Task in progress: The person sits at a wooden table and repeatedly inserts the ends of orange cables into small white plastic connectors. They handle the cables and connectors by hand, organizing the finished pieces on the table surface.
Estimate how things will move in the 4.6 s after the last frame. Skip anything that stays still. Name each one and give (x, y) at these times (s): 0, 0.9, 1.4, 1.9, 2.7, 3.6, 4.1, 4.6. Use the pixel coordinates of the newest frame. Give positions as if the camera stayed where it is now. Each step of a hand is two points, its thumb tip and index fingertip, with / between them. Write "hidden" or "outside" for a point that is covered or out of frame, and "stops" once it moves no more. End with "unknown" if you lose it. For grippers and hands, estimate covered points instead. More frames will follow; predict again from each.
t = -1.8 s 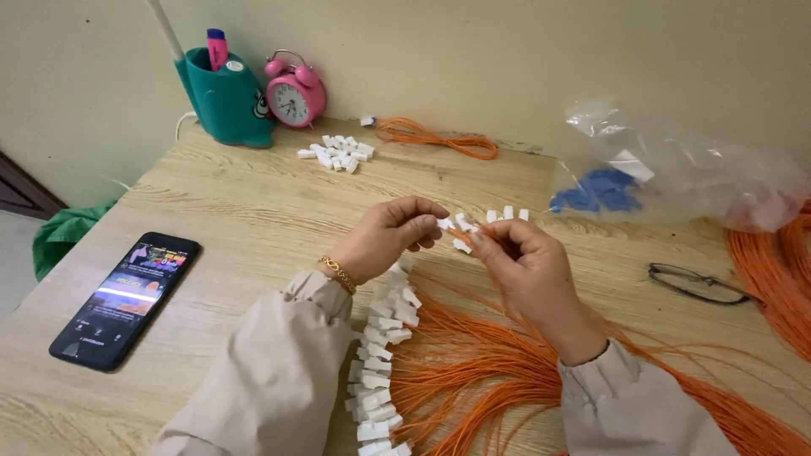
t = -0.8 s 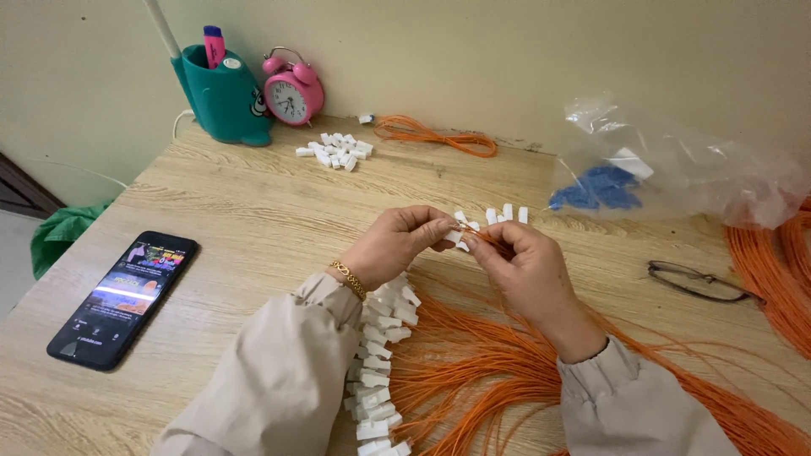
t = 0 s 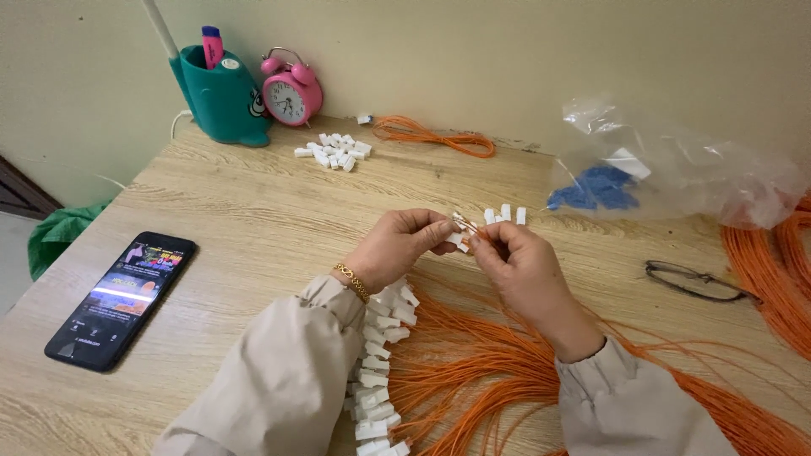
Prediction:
white plastic connector: (455, 238) (458, 239) (498, 196) hidden hidden hidden hidden hidden
white plastic connector: hidden hidden (401, 261) (401, 259) (457, 244) (435, 242) (440, 241) (442, 234)
small bunch of orange cables: (482, 234) (483, 238) (535, 212) (513, 218) (479, 237) (467, 231) (466, 235) (475, 235)
left hand: (453, 225)/(458, 231) (457, 226)/(464, 230) (415, 239)/(416, 227) (397, 267)/(411, 257) (446, 236)/(451, 230) (436, 227)/(442, 230) (435, 228)/(443, 233) (435, 225)/(443, 218)
right hand: (475, 242)/(471, 247) (475, 238)/(469, 243) (529, 215)/(521, 221) (509, 216)/(499, 213) (470, 234)/(466, 237) (440, 238)/(450, 234) (451, 239)/(451, 235) (454, 236)/(453, 231)

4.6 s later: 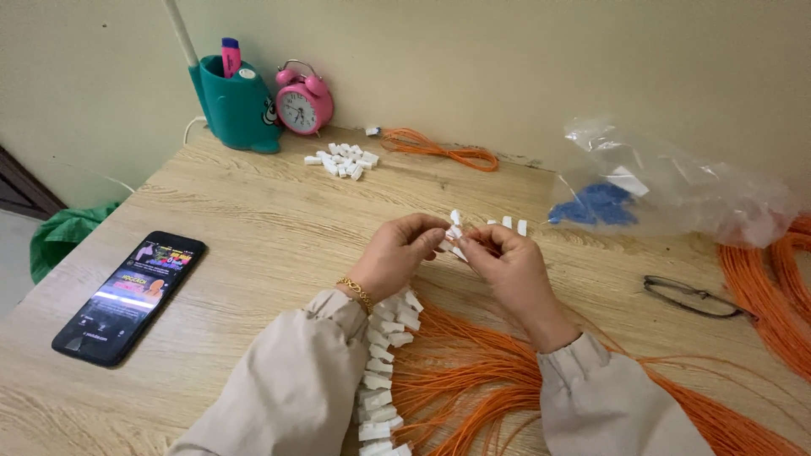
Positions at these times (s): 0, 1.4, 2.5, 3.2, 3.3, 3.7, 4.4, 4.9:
white plastic connector: (446, 243) (443, 242) (445, 241) (448, 245) (448, 244) (447, 244) (454, 235) (476, 243)
left hand: (440, 234)/(448, 228) (439, 228)/(447, 227) (442, 229)/(443, 227) (444, 234)/(444, 232) (444, 234)/(444, 233) (443, 232)/(442, 231) (449, 238)/(449, 226) (453, 228)/(448, 210)
right hand: (458, 245)/(457, 240) (460, 245)/(461, 251) (464, 249)/(465, 255) (462, 249)/(462, 252) (461, 248)/(460, 252) (457, 249)/(457, 255) (464, 237)/(461, 244) (480, 229)/(476, 230)

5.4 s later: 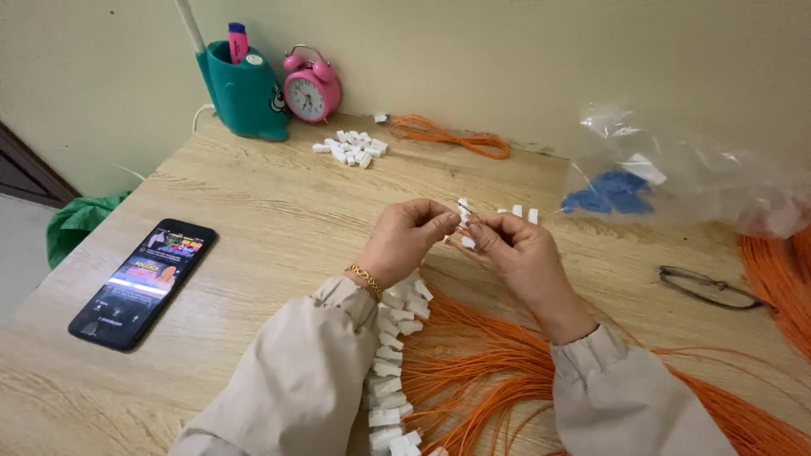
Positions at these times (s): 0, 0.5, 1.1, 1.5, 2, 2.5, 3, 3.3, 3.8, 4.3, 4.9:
left hand: (456, 217)/(456, 219) (427, 260)/(425, 245) (427, 260)/(421, 252) (446, 225)/(446, 216) (444, 221)/(454, 217) (451, 222)/(453, 214) (446, 221)/(450, 217) (452, 223)/(453, 218) (457, 224)/(455, 218) stops
right hand: (468, 223)/(465, 223) (474, 233)/(471, 240) (461, 237)/(463, 233) (474, 228)/(474, 232) (470, 230)/(467, 239) (471, 227)/(469, 242) (474, 227)/(474, 242) (471, 229)/(471, 242) (468, 228)/(467, 240) (472, 236)/(471, 243) (473, 240)/(469, 244)

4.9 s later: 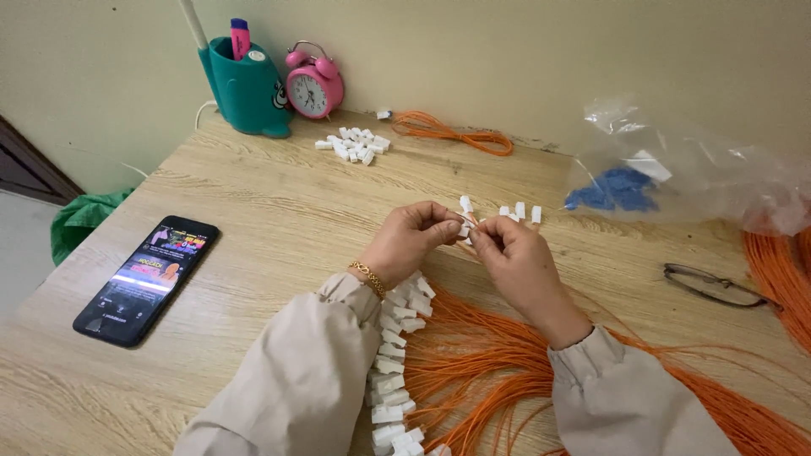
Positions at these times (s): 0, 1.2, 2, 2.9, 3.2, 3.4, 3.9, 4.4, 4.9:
thin orange cable: hidden hidden (449, 295) (472, 253) (485, 240) (486, 241) (469, 237) stops
left hand: (458, 225)/(460, 219) (460, 222)/(462, 202) (426, 223)/(437, 211) (447, 239)/(448, 228) (443, 237)/(447, 224) (443, 236)/(446, 219) (447, 235)/(451, 228) (448, 229)/(450, 223) (446, 230)/(450, 222)
right hand: (476, 235)/(472, 240) (484, 222)/(480, 221) (445, 297)/(452, 292) (470, 251)/(470, 257) (488, 231)/(482, 245) (489, 233)/(484, 244) (462, 238)/(456, 233) (469, 236)/(466, 235) (463, 239)/(463, 237)

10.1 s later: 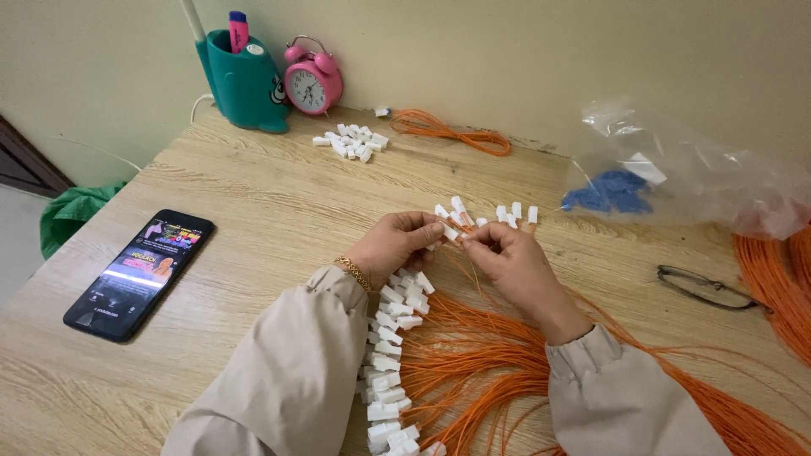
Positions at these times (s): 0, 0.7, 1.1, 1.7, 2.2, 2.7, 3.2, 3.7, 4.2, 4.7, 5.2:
thin orange cable: (469, 238) (468, 237) (514, 220) hidden hidden hidden hidden hidden hidden hidden hidden
orange cables with metal tips: hidden hidden hidden hidden hidden outside outside outside (755, 397) (529, 263) (494, 239)
left hand: (441, 228)/(443, 231) (442, 230)/(443, 234) (441, 232)/(446, 226) (439, 235)/(451, 224) (438, 241)/(451, 233) (439, 241)/(450, 235) (439, 240)/(452, 234) (439, 240)/(451, 235) (438, 243)/(451, 238) (444, 246)/(456, 225) (452, 233)/(469, 208)
right hand: (466, 248)/(463, 247) (465, 246)/(460, 243) (511, 223)/(510, 225) (462, 327)/(464, 324) outside outside outside outside (806, 358)/(772, 360) (536, 259)/(529, 278) (494, 238)/(488, 243)

